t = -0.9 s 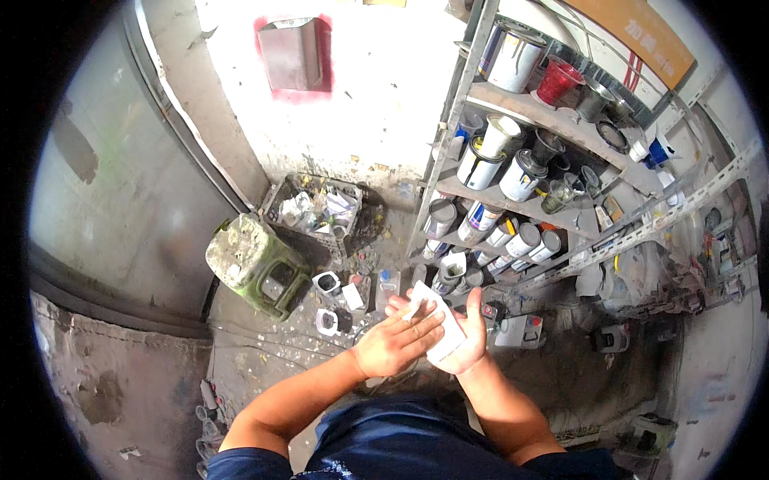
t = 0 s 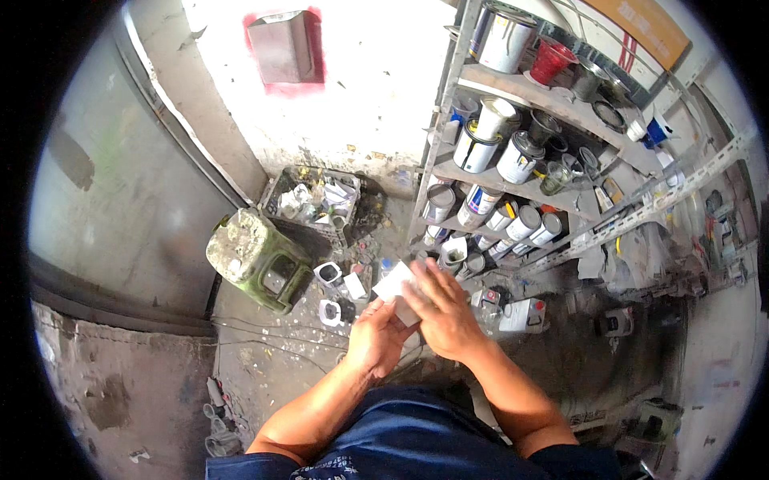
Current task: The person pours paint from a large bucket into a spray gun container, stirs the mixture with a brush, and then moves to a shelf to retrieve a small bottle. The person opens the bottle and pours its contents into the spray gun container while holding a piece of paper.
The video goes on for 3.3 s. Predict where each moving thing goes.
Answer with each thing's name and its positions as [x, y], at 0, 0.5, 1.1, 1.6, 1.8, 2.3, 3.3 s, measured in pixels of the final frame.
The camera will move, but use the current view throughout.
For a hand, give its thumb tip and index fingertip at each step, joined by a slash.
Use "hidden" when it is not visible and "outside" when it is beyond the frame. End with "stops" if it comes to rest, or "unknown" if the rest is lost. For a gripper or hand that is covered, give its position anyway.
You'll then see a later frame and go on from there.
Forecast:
white paper wipe: [396, 289] [417, 310] [414, 307] [394, 293] [385, 299] stops
left hand: [391, 300]/[404, 285] [412, 338]/[429, 315] [401, 324]/[413, 303] [388, 311]/[400, 293] [367, 309]/[380, 292] [381, 326]/[395, 303] [386, 339]/[396, 315]
right hand: [424, 311]/[408, 281] [427, 335]/[414, 304] [420, 327]/[413, 277] [398, 306]/[420, 265] [406, 322]/[426, 280] [452, 296]/[393, 304] [503, 289]/[426, 287]

